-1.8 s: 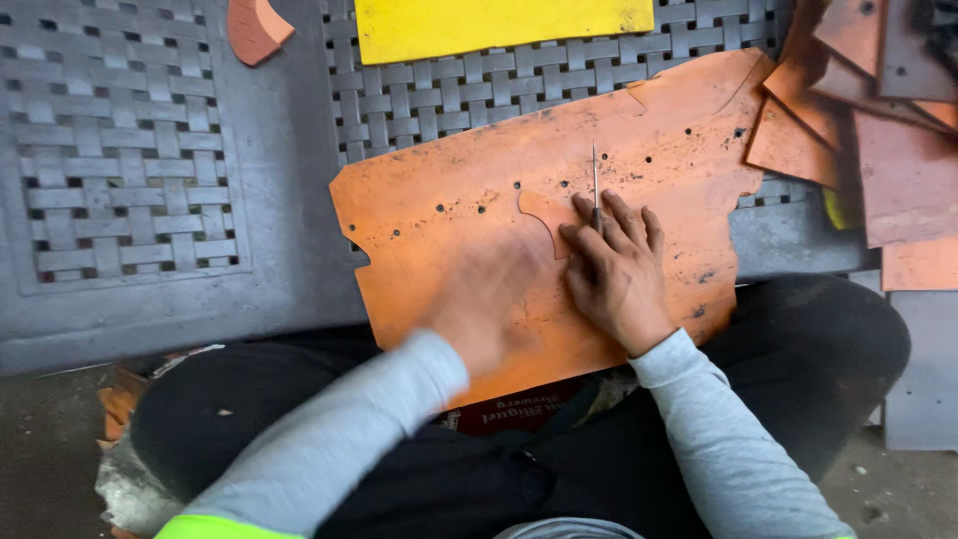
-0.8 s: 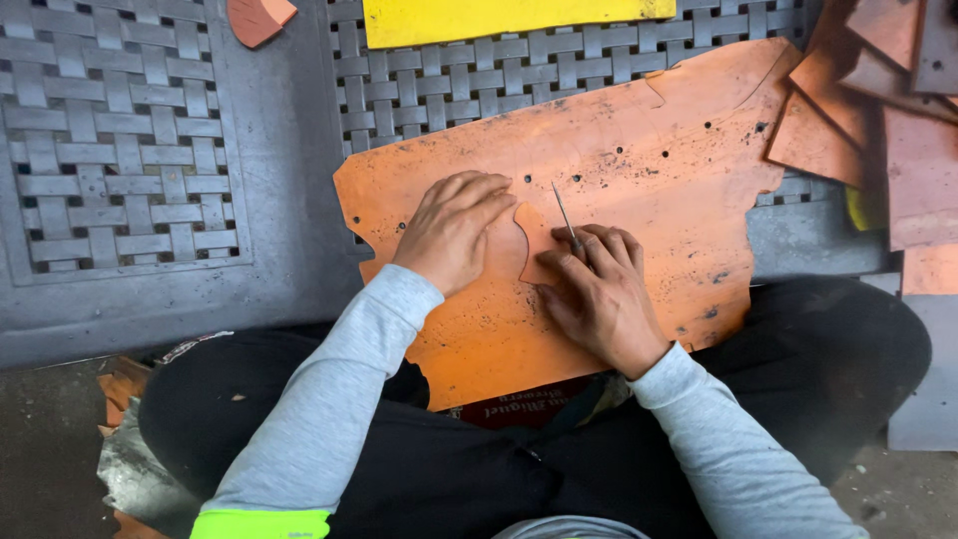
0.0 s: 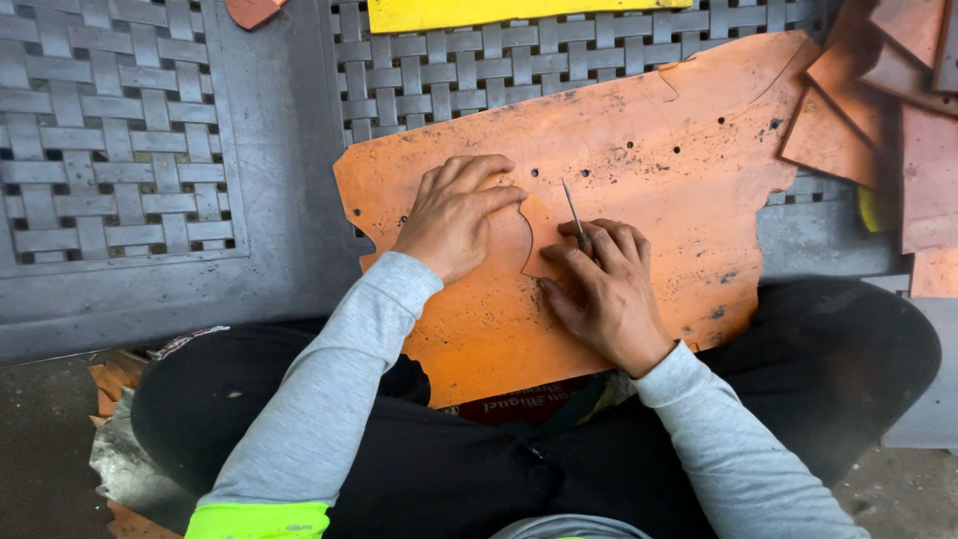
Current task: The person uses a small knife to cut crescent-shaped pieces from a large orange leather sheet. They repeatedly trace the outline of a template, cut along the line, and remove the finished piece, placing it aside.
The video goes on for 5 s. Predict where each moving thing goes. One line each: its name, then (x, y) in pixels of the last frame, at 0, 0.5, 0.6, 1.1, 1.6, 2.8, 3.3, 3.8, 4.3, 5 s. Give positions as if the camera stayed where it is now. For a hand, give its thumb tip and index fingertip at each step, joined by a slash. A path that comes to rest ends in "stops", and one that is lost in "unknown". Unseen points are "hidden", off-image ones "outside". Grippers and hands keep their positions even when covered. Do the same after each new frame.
awl with brown wooden handle: (582, 235) (579, 234) (579, 234) (578, 233) (581, 231) (618, 230) (627, 242) (600, 365) (598, 353) (597, 334)
small curved orange template: (542, 232) (541, 233) (541, 233) (540, 233) (549, 238) (548, 238) (547, 239) (551, 249) (553, 256) (553, 249)
left hand: (476, 218)/(518, 201) (478, 218)/(518, 202) (477, 218)/(517, 202) (478, 218)/(518, 202) (528, 267)/(542, 233) (544, 280)/(546, 235) (543, 271)/(546, 232) (541, 271)/(540, 241) (542, 259)/(536, 258) (536, 260)/(536, 247)
right hand: (547, 287)/(549, 250) (545, 284)/(547, 251) (544, 285)/(548, 251) (545, 285)/(548, 251) (550, 286)/(554, 239) (602, 207)/(589, 216) (615, 210)/(604, 232) (581, 335)/(578, 340) (580, 343)/(577, 332) (577, 324)/(574, 317)

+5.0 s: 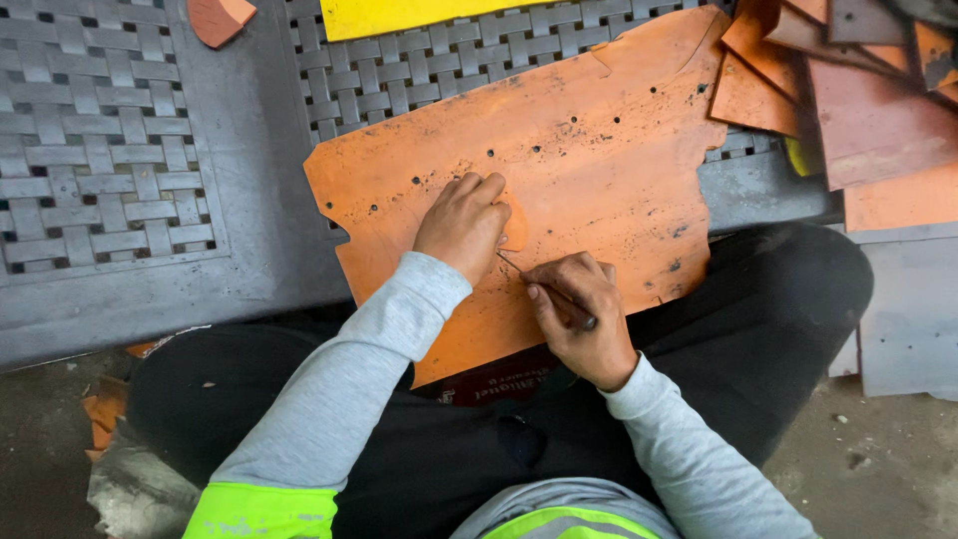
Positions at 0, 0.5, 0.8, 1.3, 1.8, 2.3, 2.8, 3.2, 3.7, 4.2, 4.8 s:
awl with brown wooden handle: (554, 295) (603, 241) (534, 113) (481, 117) (499, 117) (609, 117) (520, 168) (506, 164) (487, 230) (541, 245) (528, 260)
small curved orange template: (512, 225) (509, 214) (508, 199) (502, 198) (505, 196) (505, 211) (505, 210) (501, 214) (502, 209) stops
left hand: (497, 237)/(496, 225) (499, 234)/(498, 224) (533, 236)/(512, 210) (535, 243)/(514, 211) (535, 235)/(516, 212) (510, 243)/(504, 213) (514, 244)/(458, 168) (517, 242)/(455, 169) (519, 251)/(489, 198) (514, 240)/(467, 163) (494, 243)/(478, 160)
right hand: (535, 288)/(531, 281) (589, 242)/(594, 229) (514, 138)/(517, 136) (475, 145)/(483, 139) (490, 137)/(499, 132) (585, 133)/(587, 134) (507, 184)/(514, 186) (496, 186)/(508, 184) (493, 224)/(473, 212) (532, 245)/(511, 219) (519, 258)/(501, 234)

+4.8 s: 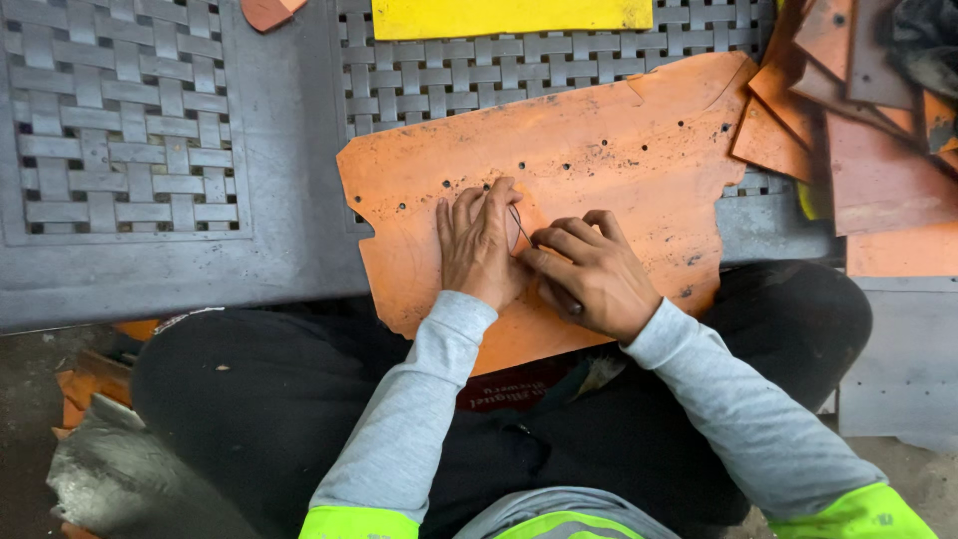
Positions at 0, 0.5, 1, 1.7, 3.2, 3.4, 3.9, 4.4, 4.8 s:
awl with brown wooden handle: (551, 281) (534, 263) (546, 228) (675, 201) (586, 253) (583, 251) stops
small curved orange template: (525, 220) (524, 214) (505, 215) (480, 217) (559, 224) (555, 219) (547, 221) stops
left hand: (510, 259)/(506, 177) (509, 250)/(502, 176) (529, 248)/(500, 178) (485, 258)/(469, 216) (481, 197)/(503, 180) (494, 206)/(518, 192) (493, 208)/(519, 199) (488, 207)/(523, 194) (484, 202)/(515, 197)
right hand: (541, 279)/(526, 253) (516, 253)/(525, 243) (510, 230)/(518, 250) (670, 190)/(668, 173) (579, 280)/(564, 237) (566, 277)/(558, 233) (560, 277)/(558, 236) (547, 274)/(553, 239) (549, 276)/(553, 239)

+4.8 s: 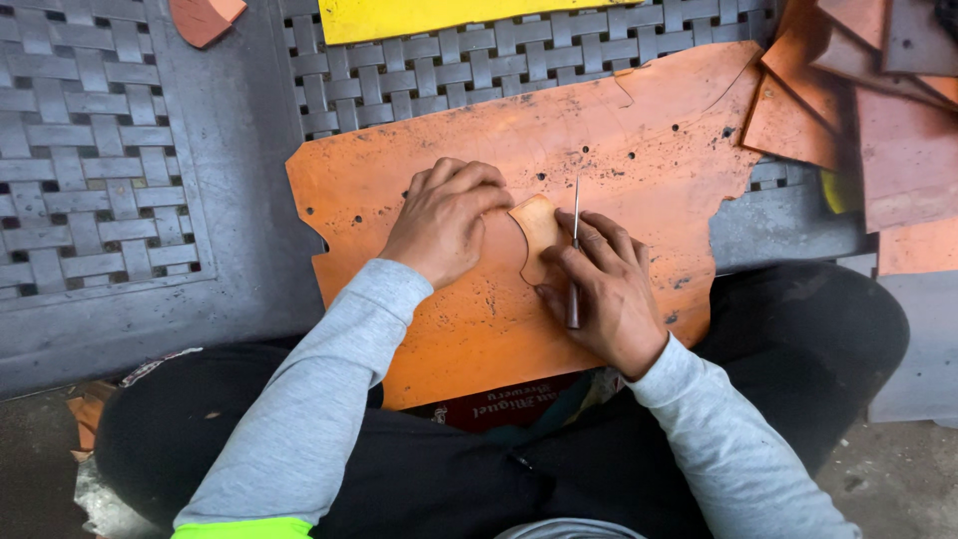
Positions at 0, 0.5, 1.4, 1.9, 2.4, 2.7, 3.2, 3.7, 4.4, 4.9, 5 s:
awl with brown wooden handle: (573, 266) (573, 265) (570, 264) (565, 265) (564, 261) (564, 261) (564, 262) (566, 264) (586, 244) (602, 229) (634, 226)
left hand: (473, 218)/(506, 209) (474, 220)/(503, 212) (473, 218)/(503, 214) (458, 195)/(488, 182) (482, 224)/(506, 215) (481, 224)/(507, 211) (497, 253)/(521, 225) (525, 285)/(535, 234) (536, 273)/(530, 225) stops
right hand: (546, 294)/(547, 255) (547, 295)/(546, 254) (545, 291)/(543, 258) (548, 290)/(543, 258) (546, 287)/(542, 253) (547, 287)/(542, 253) (550, 284)/(544, 252) (552, 287)/(546, 249) (570, 227)/(564, 211) (579, 215)/(569, 189) (598, 198)/(594, 177)

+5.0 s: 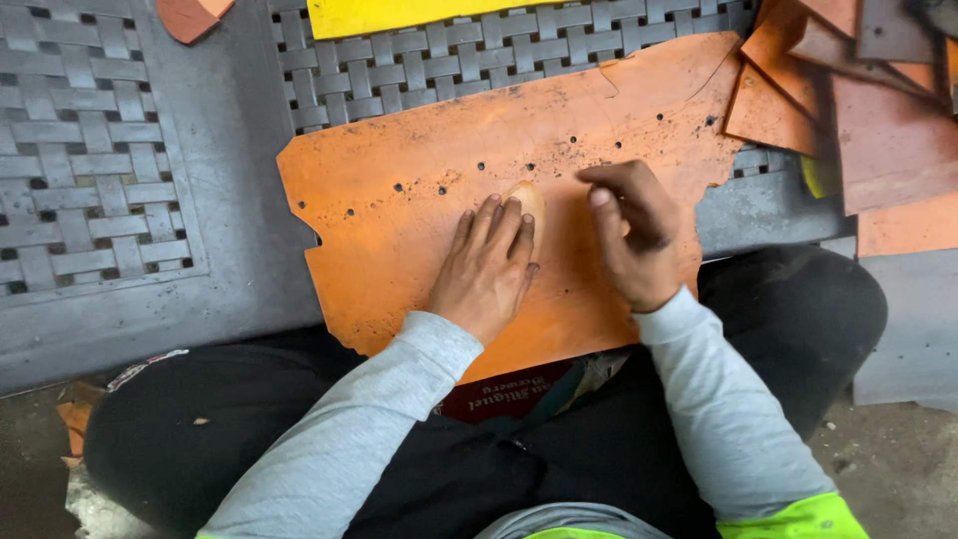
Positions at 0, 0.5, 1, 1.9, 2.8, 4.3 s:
awl with brown wooden handle: (629, 217) (616, 186) (613, 204) (582, 349) (547, 351) (545, 120)
small curved orange template: (530, 214) (528, 214) (530, 219) (529, 222) (526, 228) (519, 194)
left hand: (533, 265)/(524, 219) (530, 269)/(525, 220) (525, 260)/(527, 222) (529, 263)/(526, 241) (517, 256)/(510, 243) (552, 251)/(531, 220)
right hand: (593, 190)/(589, 170) (594, 172)/(589, 180) (584, 192)/(585, 203) (552, 320)/(552, 328) (533, 334)/(531, 317) (518, 127)/(523, 143)

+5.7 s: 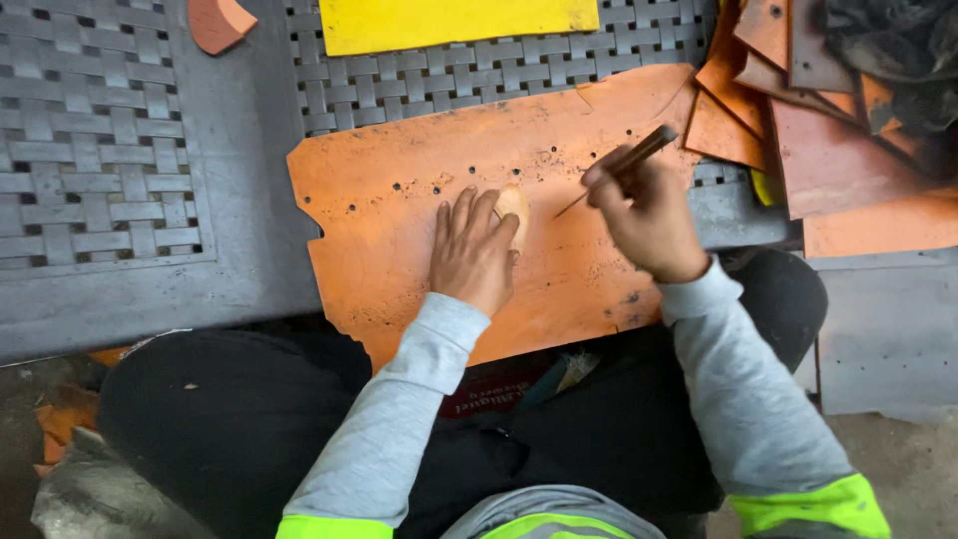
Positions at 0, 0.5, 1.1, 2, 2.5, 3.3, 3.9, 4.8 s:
awl with brown wooden handle: (621, 166) (532, 192) (503, 187) (649, 185) (598, 219) (686, 178) (740, 161) (825, 166)
small curved orange template: (513, 216) (509, 219) (507, 235) (501, 218) hidden hidden hidden (619, 235)
left hand: (510, 259)/(511, 224) (511, 258)/(482, 185) (517, 264)/(473, 188) (503, 245)/(496, 222) (557, 283)/(551, 232) (615, 330)/(595, 259) (666, 267)/(664, 225) (624, 230)/(611, 214)
right hand: (592, 178)/(589, 180) (516, 210)/(522, 213) (502, 209)/(508, 201) (634, 163)/(634, 160) (587, 206)/(585, 183) (664, 158)/(659, 155) (740, 129)/(714, 134) (832, 124)/(820, 115)

